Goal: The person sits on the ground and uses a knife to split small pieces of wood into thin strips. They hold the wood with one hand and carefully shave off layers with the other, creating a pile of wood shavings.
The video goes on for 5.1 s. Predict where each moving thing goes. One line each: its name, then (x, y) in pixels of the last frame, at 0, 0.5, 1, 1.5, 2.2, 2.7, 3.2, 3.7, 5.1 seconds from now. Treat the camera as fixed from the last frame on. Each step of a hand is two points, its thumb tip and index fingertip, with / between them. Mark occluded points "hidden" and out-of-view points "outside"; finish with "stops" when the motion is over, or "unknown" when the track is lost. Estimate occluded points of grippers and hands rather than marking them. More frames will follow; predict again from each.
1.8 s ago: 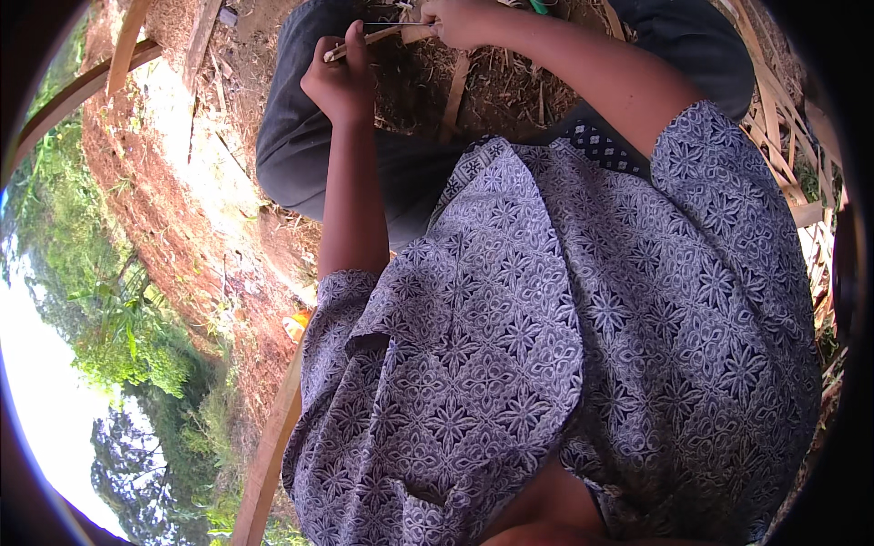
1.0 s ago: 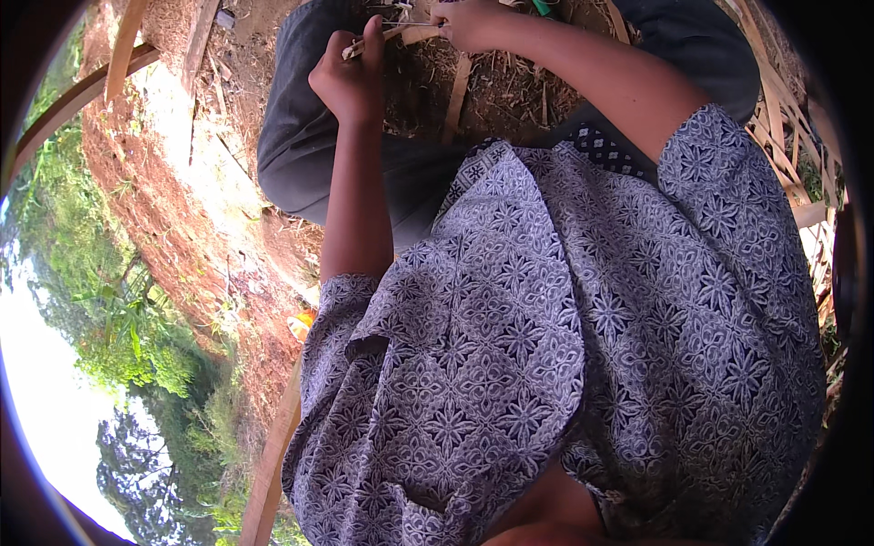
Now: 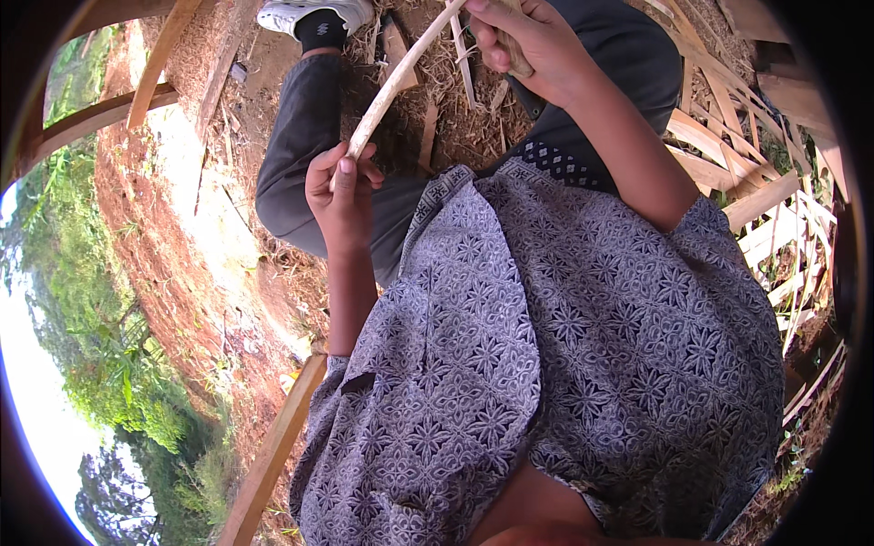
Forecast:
thin pale wooden stick: (399, 74) (410, 62) (390, 55) (363, 61) (362, 63) (361, 67) (350, 71) (367, 55) (367, 51)
knife with wooden handle: (508, 34) outside outside outside (448, 62) (382, 71) (361, 77) (399, 63) (389, 59)
left hand: (342, 163)/(342, 143) (380, 148)/(370, 127) (372, 48)/(345, 12) (330, 61)/(323, 53) (343, 60)/(337, 56) (346, 68)/(343, 71) (337, 74)/(332, 79) (363, 59)/(361, 61) (350, 60)/(346, 61)
right hand: outside/(477, 18) outside/(453, 12) (372, 31)/(371, 31) (467, 13)/(462, 0) (457, 72)/(449, 49) (399, 84)/(390, 73) (381, 90)/(375, 79) (413, 77)/(406, 66) (400, 71)/(403, 66)

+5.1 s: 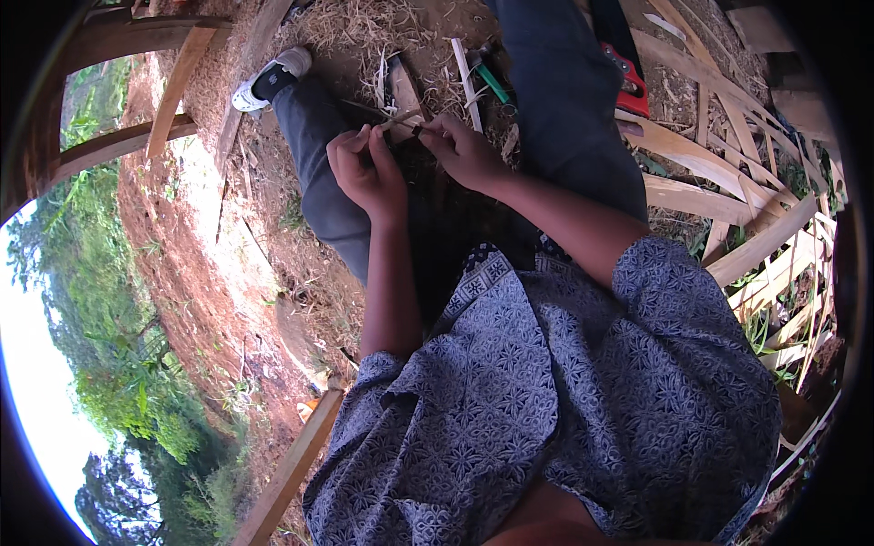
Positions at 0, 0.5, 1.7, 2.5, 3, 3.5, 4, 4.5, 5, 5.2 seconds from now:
thin pale wooden stick: (392, 123) (382, 120) (381, 124) (387, 124) (389, 122) (387, 124) (384, 124) (387, 124) (375, 131) (380, 125)
knife with wooden handle: (414, 126) (388, 138) (406, 142) (404, 128) (420, 126) (420, 128) (423, 127) (405, 130) (415, 127) (423, 125)
left hand: (374, 132)/(370, 134) (349, 130)/(345, 135) (356, 133)/(351, 136) (374, 132)/(371, 134) (377, 132)/(373, 133) (382, 130)/(376, 133) (366, 132)/(362, 135) (370, 134)/(366, 135) (355, 138)/(352, 140) (361, 135)/(357, 135)
right hand: (425, 139)/(428, 132) (407, 144)/(410, 134) (422, 146)/(417, 135) (424, 146)/(421, 128) (437, 145)/(432, 128) (434, 144)/(432, 128) (435, 142)/(432, 128) (429, 142)/(423, 127) (434, 140)/(432, 129) (435, 139)/(435, 126)

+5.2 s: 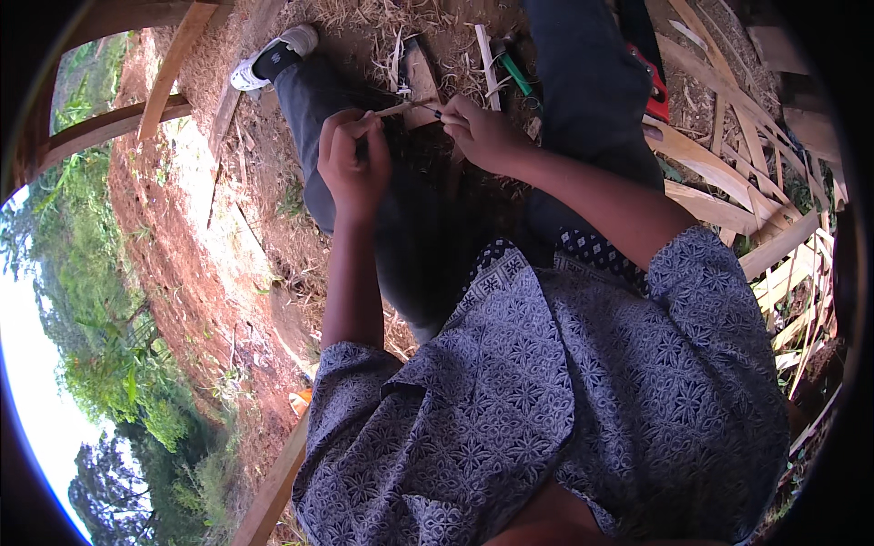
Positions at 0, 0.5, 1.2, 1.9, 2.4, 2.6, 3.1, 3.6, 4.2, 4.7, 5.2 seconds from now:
thin pale wooden stick: (395, 111) (386, 104) (388, 108) (392, 105) (396, 97) (388, 104) (383, 106) (407, 115) (435, 132) (448, 124) (428, 126)
knife with wooden handle: (436, 113) (416, 105) (424, 111) (419, 105) (457, 110) (429, 110) (418, 112) (430, 114) (460, 133) (479, 112) (464, 112)
left hand: (374, 120)/(370, 120) (371, 110)/(367, 113) (367, 113)/(361, 113) (376, 111)/(372, 111) (382, 101)/(377, 102) (373, 105)/(368, 104) (360, 111)/(354, 113) (396, 123)/(391, 128) (453, 162)/(446, 160) (485, 167)/(475, 166) (477, 183)/(475, 174)
right hand: (448, 128)/(447, 114) (437, 122)/(431, 105) (437, 125)/(438, 114) (432, 119)/(430, 107) (464, 123)/(467, 111) (440, 126)/(442, 114) (430, 124)/(431, 110) (443, 128)/(442, 112) (472, 131)/(489, 128) (488, 115)/(503, 110) (469, 110)/(494, 105)

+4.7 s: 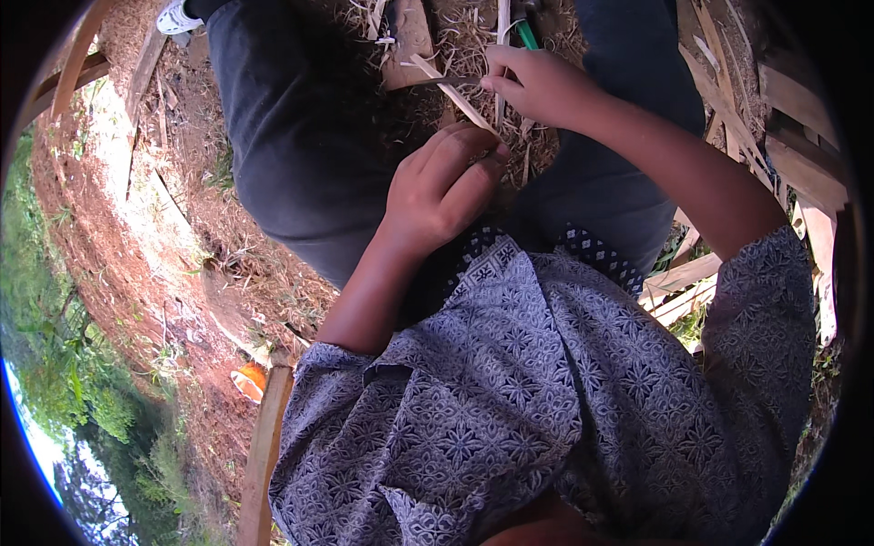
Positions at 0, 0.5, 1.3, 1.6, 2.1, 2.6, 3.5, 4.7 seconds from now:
thin pale wooden stick: (457, 98) (428, 96) (435, 95) (427, 91) (431, 90) (414, 90) (400, 92) (420, 94)
knife with wooden handle: (474, 81) (450, 75) (438, 64) (445, 70) (471, 87) (442, 65) (450, 79) (454, 78)
left hand: (492, 155)/(490, 158) (483, 174)/(485, 165) (537, 145)/(505, 155) (536, 148)/(502, 160) (537, 149)/(510, 160) (521, 136)/(496, 153) (487, 144)/(449, 163) (528, 153)/(498, 168)
right hand: (484, 86)/(501, 83) (459, 75)/(486, 73) (445, 64)/(474, 61) (453, 71)/(486, 69) (485, 88)/(513, 85) (448, 67)/(475, 66) (458, 78)/(484, 77) (459, 79)/(494, 70)

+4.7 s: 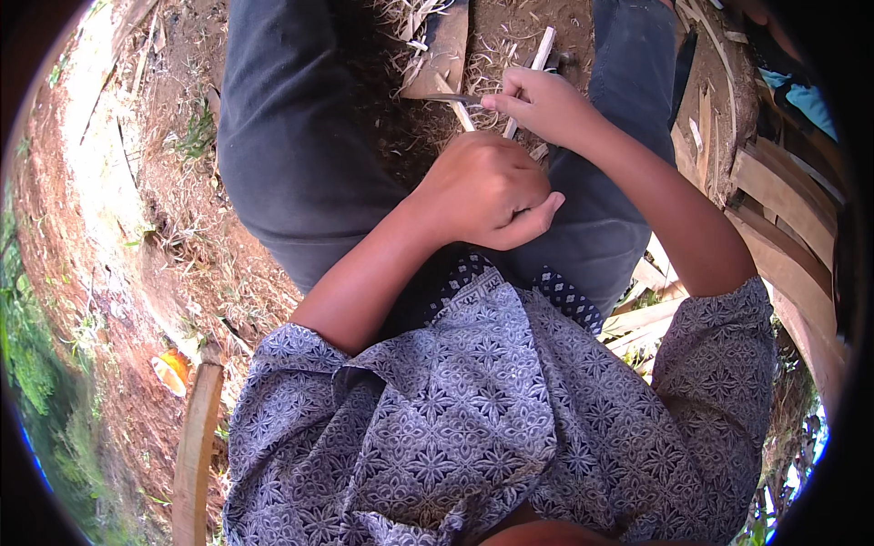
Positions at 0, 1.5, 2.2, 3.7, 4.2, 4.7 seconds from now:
knife with wooden handle: (475, 100) (457, 74) (485, 114) (453, 90) (469, 79) (474, 93)
left hand: (549, 199)/(516, 205) (553, 193)/(520, 197) (555, 198)/(526, 204) (554, 186)/(516, 194) (548, 175)/(512, 187) (548, 161)/(511, 179)
right hand: (482, 103)/(515, 104) (463, 73)/(502, 80) (494, 118)/(536, 112) (459, 96)/(499, 95) (479, 81)/(512, 94) (483, 98)/(520, 98)

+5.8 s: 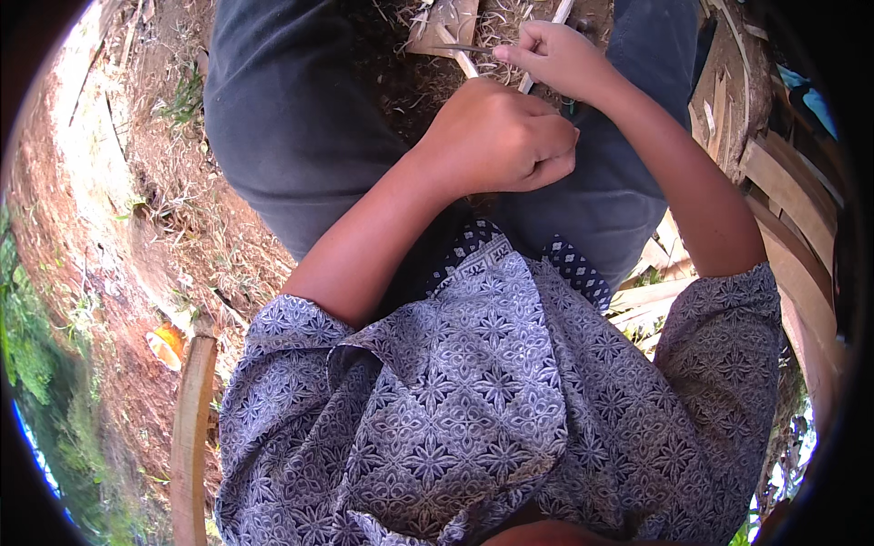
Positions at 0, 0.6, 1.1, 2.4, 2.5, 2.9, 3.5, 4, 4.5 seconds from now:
thin pale wooden stick: (463, 60) (462, 56) (468, 57) (468, 61) (467, 59) (463, 58) (467, 60) (468, 50) (473, 7)
knife with wooden handle: (486, 51) (471, 25) (501, 64) (451, 29) (449, 26) (466, 38) (463, 43) (461, 42) (468, 33)
left hand: (561, 144)/(546, 147) (567, 130)/(526, 141) (570, 130)/(520, 142) (577, 131)/(531, 140) (577, 128)/(530, 139) (574, 129)/(531, 142) (571, 129)/(531, 141) (553, 109)/(505, 127) outside
right hand: (499, 56)/(533, 59) (483, 32)/(508, 46) (512, 69)/(529, 73) (464, 28)/(499, 33) (461, 26)/(496, 30) (481, 36)/(527, 41) (477, 43)/(518, 44) (472, 50)/(499, 49) (476, 56)/(470, 45)

